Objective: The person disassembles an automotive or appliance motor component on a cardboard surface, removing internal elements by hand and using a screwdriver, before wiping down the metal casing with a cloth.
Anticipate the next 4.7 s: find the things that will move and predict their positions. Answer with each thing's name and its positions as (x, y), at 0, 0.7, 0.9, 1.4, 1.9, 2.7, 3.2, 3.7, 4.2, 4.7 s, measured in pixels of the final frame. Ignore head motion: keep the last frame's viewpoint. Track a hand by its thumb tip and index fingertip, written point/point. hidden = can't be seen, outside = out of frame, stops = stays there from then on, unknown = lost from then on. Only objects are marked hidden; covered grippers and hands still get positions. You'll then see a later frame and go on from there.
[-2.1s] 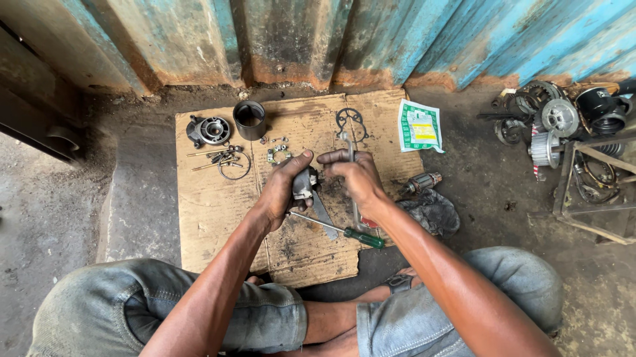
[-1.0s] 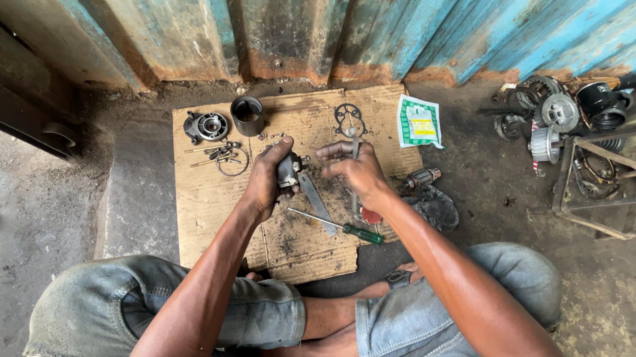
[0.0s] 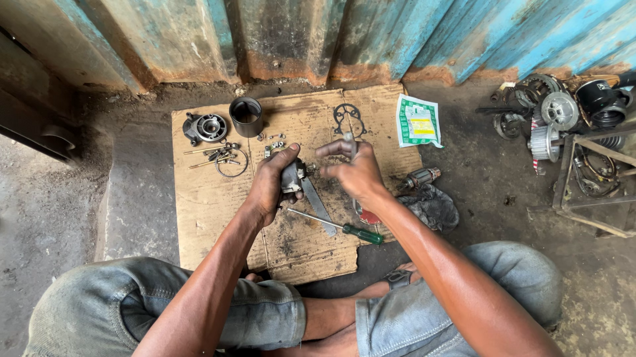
round metal motor end cap: (291, 177) (289, 176) (289, 177) (291, 181) (290, 179) (288, 178) (276, 169) (291, 180) (265, 170) (283, 177)
long steel wrench: (355, 177) (355, 178) (347, 183) (347, 183) (345, 185) (334, 195) (347, 188) (328, 203) (340, 197) (340, 208)
left hand: (292, 147)/(299, 168) (287, 144)/(296, 164) (288, 144)/(295, 162) (289, 147)/(300, 170) (281, 150)/(298, 168) (274, 153)/(290, 160) (263, 146)/(288, 154) (270, 156)/(289, 155) (251, 158)/(271, 161) (264, 158)/(279, 154)
right hand: (321, 169)/(318, 161) (315, 166)/(313, 159) (316, 172)/(315, 169) (307, 184)/(309, 172) (310, 183)/(307, 163) (308, 174)/(312, 171) (336, 151)/(323, 139) (325, 171)/(313, 150) (330, 164)/(321, 153) (310, 170)/(310, 175)

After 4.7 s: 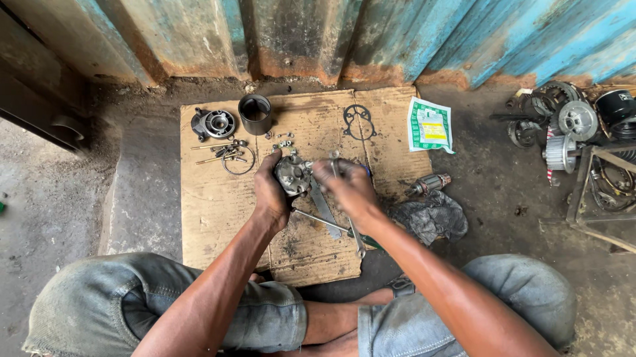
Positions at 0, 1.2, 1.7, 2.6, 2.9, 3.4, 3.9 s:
round metal motor end cap: (292, 175) (242, 157) (256, 153) (289, 168) (288, 167) (298, 174) (309, 176)
long steel wrench: (348, 208) (331, 166) (349, 166) (348, 181) (364, 167) (366, 165) (338, 178)
left hand: (274, 154)/(289, 151) (214, 139)/(234, 140) (228, 127)/(253, 132) (272, 144)/(293, 151) (271, 141)/(293, 151) (282, 148)/(298, 169) (294, 148)/(307, 167)
right hand: (319, 168)/(319, 173) (298, 159)/(310, 152) (312, 153)/(318, 148) (328, 192)/(327, 128) (342, 147)/(353, 119) (359, 140)/(348, 131) (335, 156)/(312, 142)

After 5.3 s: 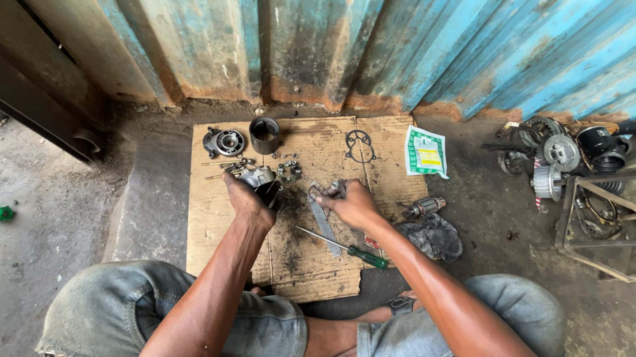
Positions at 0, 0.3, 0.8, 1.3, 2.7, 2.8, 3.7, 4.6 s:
round metal motor end cap: (260, 182) (256, 180) (276, 173) (286, 184) (315, 213) (324, 208) (303, 194) (315, 208)
long steel wrench: (348, 206) (342, 196) (337, 256) (320, 277) stops
dirty grey cloth: (433, 238) (433, 238) (433, 238) (442, 242) (338, 217) (358, 219) (403, 234) (338, 214)
left hand: (220, 175)/(241, 182) (218, 171)/(244, 174) (253, 153)/(283, 165) (275, 168)/(297, 174) (311, 186)/(325, 197) (312, 179)/(326, 193) (281, 165)/(324, 177) (312, 172)/(331, 204)
right hand: (319, 200)/(327, 206) (321, 171)/(318, 161) (339, 214)/(334, 216) (395, 228)/(404, 221) (325, 202)/(324, 190) (339, 198)/(333, 187) (407, 234)/(411, 216) (341, 196)/(342, 187)

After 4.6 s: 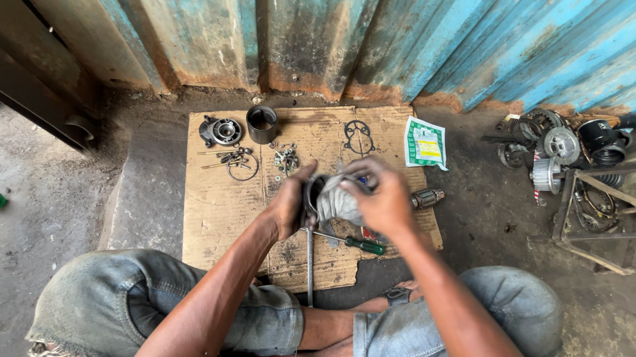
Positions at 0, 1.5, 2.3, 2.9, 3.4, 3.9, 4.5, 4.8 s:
round metal motor end cap: (314, 198) (303, 194) (303, 186) (300, 184) (314, 174) (314, 182) stops
dirty grey cloth: (338, 201) (317, 209) (299, 232) (300, 216) (320, 208) (314, 222) (320, 217) (316, 227)
left hand: (311, 162)/(330, 194) (314, 170)/(321, 188) (303, 160)/(312, 179) (296, 157)/(310, 174) (319, 186)/(318, 169) (317, 199)/(318, 166) (317, 212)/(322, 173) (312, 176)/(319, 176)
right hand: (341, 186)/(342, 177) (329, 224)/(316, 203) (300, 230)/(300, 208) (321, 210)/(316, 194) (324, 192)/(317, 183) (324, 205)/(317, 202) (336, 204)/(324, 188) (333, 205)/(324, 197)

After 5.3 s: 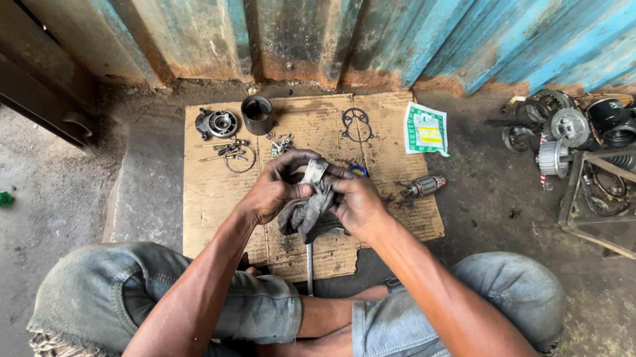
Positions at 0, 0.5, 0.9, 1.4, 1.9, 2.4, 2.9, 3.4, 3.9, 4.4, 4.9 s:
round metal motor end cap: (314, 174) (278, 172) (297, 188) (304, 196) (298, 185) (302, 187) (299, 186) (298, 185) (295, 182) (299, 180) (295, 182)
dirty grey cloth: (307, 211) (319, 200) (298, 219) (296, 222) (293, 220) (298, 223) (293, 224) (292, 222) (294, 221) stops
left hand: (312, 194)/(317, 161) (266, 136)/(300, 171) (296, 158)/(304, 185) (306, 174)/(314, 179) (298, 161)/(301, 170) (299, 166)/(307, 169) (299, 155)/(299, 169) (296, 153)/(298, 165) stops
right hand: (328, 188)/(322, 175) (352, 172)/(335, 173) (318, 213)/(306, 194) (308, 217)/(295, 213) (293, 206)/(295, 205) (295, 205)/(290, 196) (304, 212)/(294, 199) (298, 217)/(294, 199) (304, 208)/(295, 194) (300, 209)/(294, 187) (299, 215)/(289, 190)

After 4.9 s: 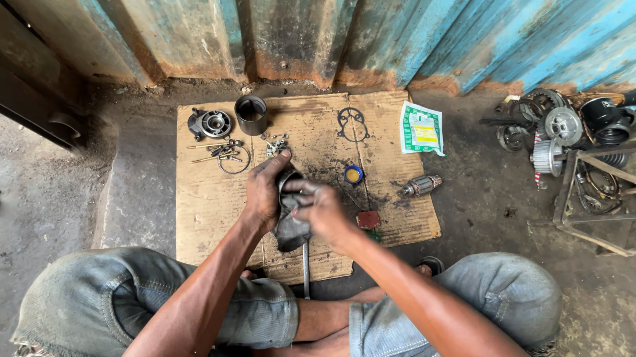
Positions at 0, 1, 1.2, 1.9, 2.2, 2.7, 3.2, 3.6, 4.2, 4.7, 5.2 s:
round metal motor end cap: (289, 184) (289, 183) (291, 182) (273, 193) (280, 183) (294, 194) (282, 190) (290, 187) stops
dirty grey cloth: (292, 222) (288, 221) (291, 224) (318, 207) (309, 206) (293, 227) (303, 218) (292, 223) (289, 228) (293, 224) (287, 228)
left hand: (285, 155)/(290, 168) (280, 150)/(290, 162) (287, 154)/(293, 165) (258, 149)/(281, 168) (258, 145)/(284, 159) (291, 162)/(300, 178) (278, 165)/(287, 174) (287, 165)/(297, 175) stops
right hand: (295, 217)/(283, 193) (307, 217)/(291, 194) (299, 219)/(289, 195) (343, 193)/(329, 187) (330, 195)/(316, 184) (290, 215)/(285, 201) (314, 198)/(299, 189) (294, 211)/(287, 199) (304, 205)/(289, 199) (318, 208)/(298, 195) (311, 208)/(291, 197)

